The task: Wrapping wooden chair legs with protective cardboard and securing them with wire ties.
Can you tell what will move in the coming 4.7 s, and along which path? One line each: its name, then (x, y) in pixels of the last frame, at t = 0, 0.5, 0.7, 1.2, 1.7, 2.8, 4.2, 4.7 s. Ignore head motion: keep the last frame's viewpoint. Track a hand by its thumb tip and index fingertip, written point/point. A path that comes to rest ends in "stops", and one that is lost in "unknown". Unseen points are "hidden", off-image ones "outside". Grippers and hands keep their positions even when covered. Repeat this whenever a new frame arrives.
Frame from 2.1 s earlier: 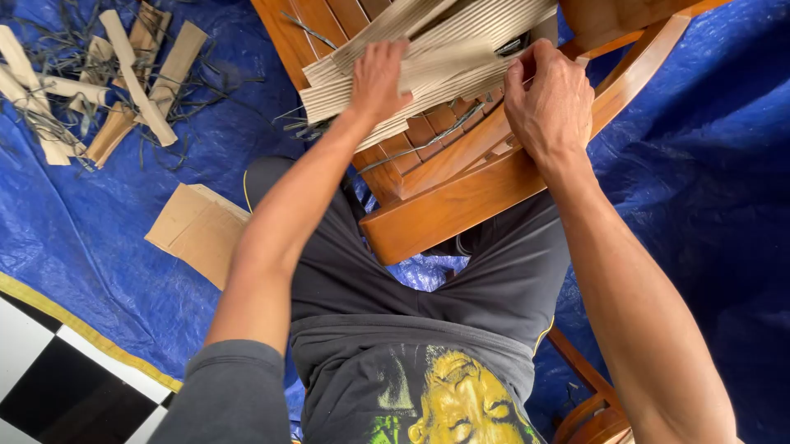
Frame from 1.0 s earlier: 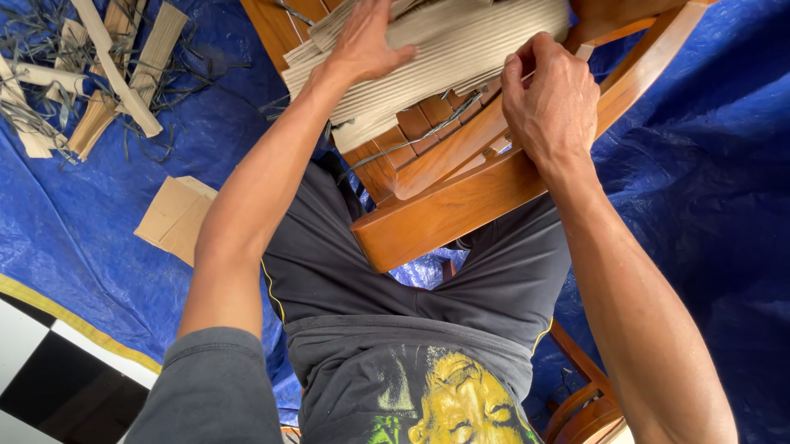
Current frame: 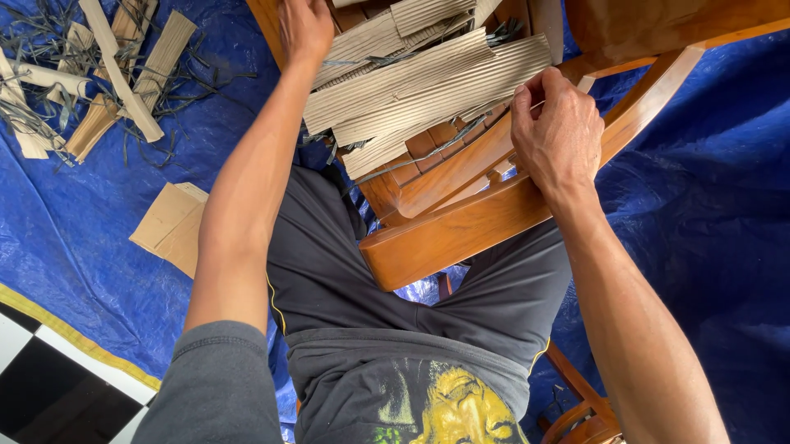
wide corrugated cardboard sheet: hidden hidden hidden hidden hidden hidden (415, 183) (446, 187)
narrow corrugated cardboard strip: hidden hidden hidden hidden (510, 6) outside stops
short corrugated cardboard strip: hidden hidden hidden (317, 20) (317, 19) outside stops
right hand: (524, 87)/(532, 94) (520, 90)/(528, 95) (520, 89)/(528, 95) (519, 94)/(526, 100) (519, 94)/(526, 100) (516, 95)/(525, 103) (453, 163)/(460, 128) (467, 170)/(467, 141)

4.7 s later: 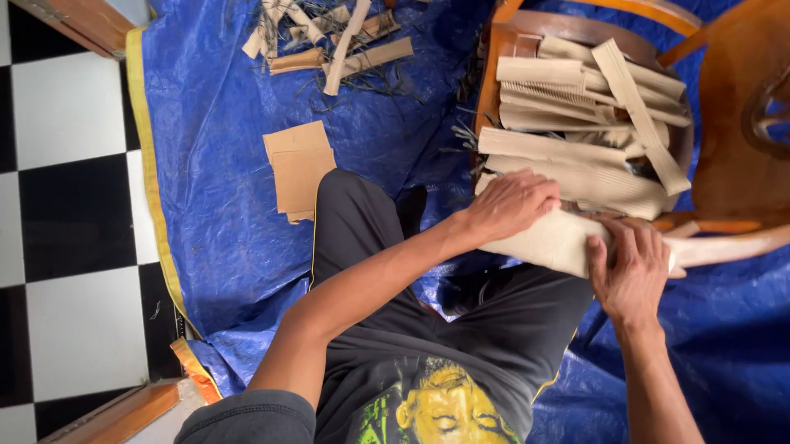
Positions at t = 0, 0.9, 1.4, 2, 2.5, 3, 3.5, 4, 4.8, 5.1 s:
wide corrugated cardboard sheet: (562, 239) (571, 234) (578, 239) (587, 258) (618, 275) (602, 273) (595, 271) (611, 265) (589, 262) (590, 261)
long broad corrugated cardboard strip: (580, 185) (580, 185) (580, 185) (580, 185) (580, 185) (580, 185) (580, 185) (580, 185) (582, 185) (608, 138)
long corrugated cardboard strip: (553, 148) (553, 148) (553, 148) (553, 148) (553, 148) (553, 148) (553, 148) (553, 148) (553, 148) (569, 127)
left hand: (554, 203)/(544, 198) (546, 261)/(575, 199) (535, 239)/(528, 197) (552, 257)/(548, 223) (553, 266)/(570, 236) (564, 284)/(564, 247) (563, 279)/(562, 247) (560, 280)/(575, 233) (565, 282)/(567, 234) (565, 281)/(567, 232)
right hand: (589, 234)/(599, 216) (614, 224)/(618, 215) (674, 248)/(691, 257) (653, 260)/(678, 248) (580, 258)/(588, 243) (581, 264)/(586, 255) (577, 265)/(582, 250) (594, 243)/(593, 235) (562, 189)/(556, 156) (584, 146)/(585, 136)

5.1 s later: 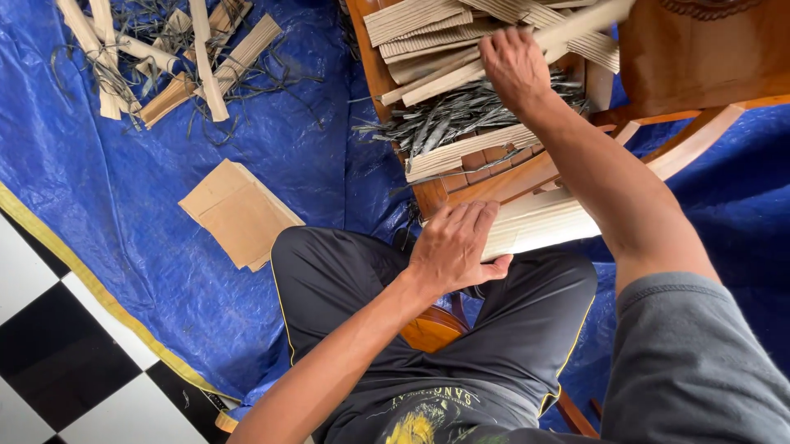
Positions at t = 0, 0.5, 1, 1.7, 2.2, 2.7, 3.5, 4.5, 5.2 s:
wide corrugated cardboard sheet: (525, 227) (527, 230) (526, 229) (540, 193) (544, 187) (547, 181) (544, 177) (542, 186) (549, 205)
gray tie strand: hidden hidden hidden (544, 256) (481, 247) (474, 254) (472, 243) (477, 220) (486, 240)
long broad corrugated cardboard strip: (512, 53) (539, 53) stops
left hand: (508, 257)/(491, 205) (511, 260)/(493, 208) (509, 260)/(492, 210) (505, 232)/(495, 181) (506, 228)/(496, 168) (509, 226)/(492, 162) (507, 230)/(483, 162) (510, 231)/(481, 185) (517, 231)/(508, 187)
right hand: (497, 64)/(493, 52) (476, 95)/(473, 84) (486, 69)/(493, 74) (531, 261)/(524, 265) (496, 216)/(487, 218) (486, 219)/(477, 226) (486, 217)/(481, 221) (493, 225)/(488, 227) (492, 246)/(490, 242)

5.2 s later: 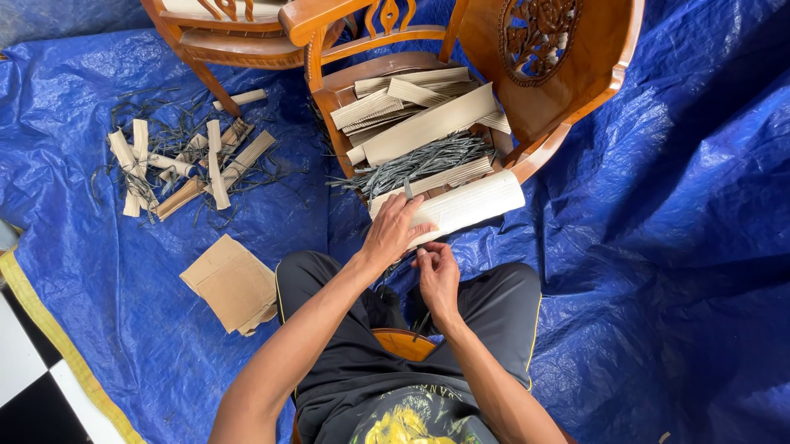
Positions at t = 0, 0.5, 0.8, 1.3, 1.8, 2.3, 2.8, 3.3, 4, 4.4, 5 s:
gray tie strand: (415, 242) (415, 239) (414, 239) (411, 227) (415, 210) (409, 213) (415, 214) stops
left hand: (431, 226)/(419, 197) (411, 219)/(418, 195) (411, 221)/(420, 196) (417, 229)/(420, 198) (412, 209)/(413, 192) (417, 219)/(411, 201) (421, 240)/(415, 208) (409, 200)/(420, 195) (428, 212)/(412, 216) (415, 202)/(410, 199) (409, 190)/(400, 193)
right hand: (421, 248)/(422, 249) (427, 250)/(424, 246) (434, 251)/(419, 238) (420, 234)/(420, 234) (432, 216)/(431, 214) (421, 213)/(419, 212) (421, 220)/(419, 211) (419, 224)/(417, 225) (419, 226)/(429, 223) (421, 226)/(429, 228) (422, 234)/(425, 233)

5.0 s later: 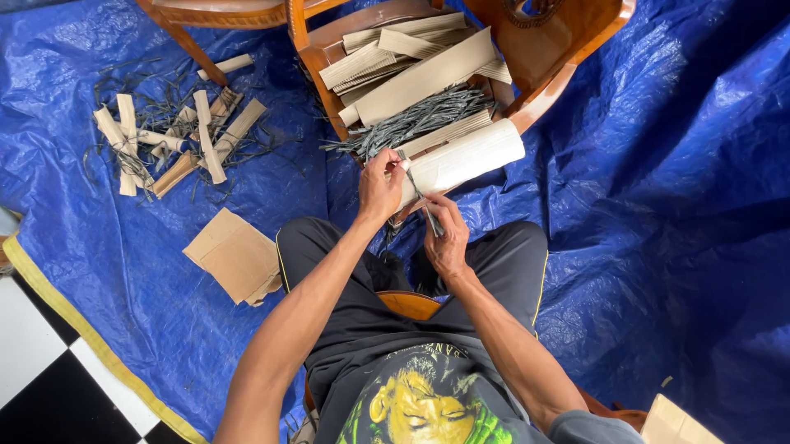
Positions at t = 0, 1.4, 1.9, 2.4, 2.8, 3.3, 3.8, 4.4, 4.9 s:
gray tie strand: (418, 192) (416, 189) (414, 199) (415, 200) (420, 199) (421, 202) (425, 205) (432, 200) (444, 200)
left hand: (408, 163)/(398, 166) (419, 193)/(416, 189) (411, 195)/(419, 187) (416, 198)/(415, 184) (417, 200)/(417, 186) (417, 202)/(415, 179) (420, 201)/(420, 193) (430, 183)/(424, 180) (435, 202)/(434, 194)
right hand: (423, 209)/(426, 208) (416, 198)/(419, 190) (416, 202)/(421, 200) (422, 201)/(423, 196) (422, 199)/(424, 205) (422, 203)/(429, 197) (436, 200)/(433, 197) (442, 206)/(436, 207) (461, 207)/(452, 203)

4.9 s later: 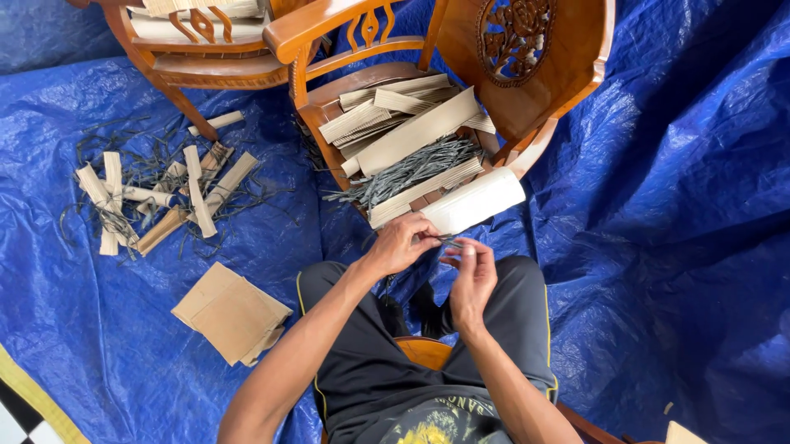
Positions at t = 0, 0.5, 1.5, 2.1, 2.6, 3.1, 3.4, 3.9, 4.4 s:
gray tie strand: (444, 241) (443, 245) (425, 239) (437, 239) (431, 225) (435, 232) (434, 236) stops
left hand: (436, 243)/(434, 235) (444, 247)/(443, 240) (416, 214)/(411, 216) (440, 244)/(439, 239) (426, 219)/(435, 211) (426, 233)/(427, 220) (427, 233)/(427, 220) (428, 233)/(428, 229) (426, 226)/(421, 222)
right hand: (461, 246)/(453, 242) (439, 248)/(443, 242) (439, 243)/(432, 243) (437, 235)/(434, 230) (435, 231)/(432, 235) (433, 234)/(436, 231) (431, 238)/(440, 233) (433, 236)/(442, 234) (433, 240)/(440, 241)

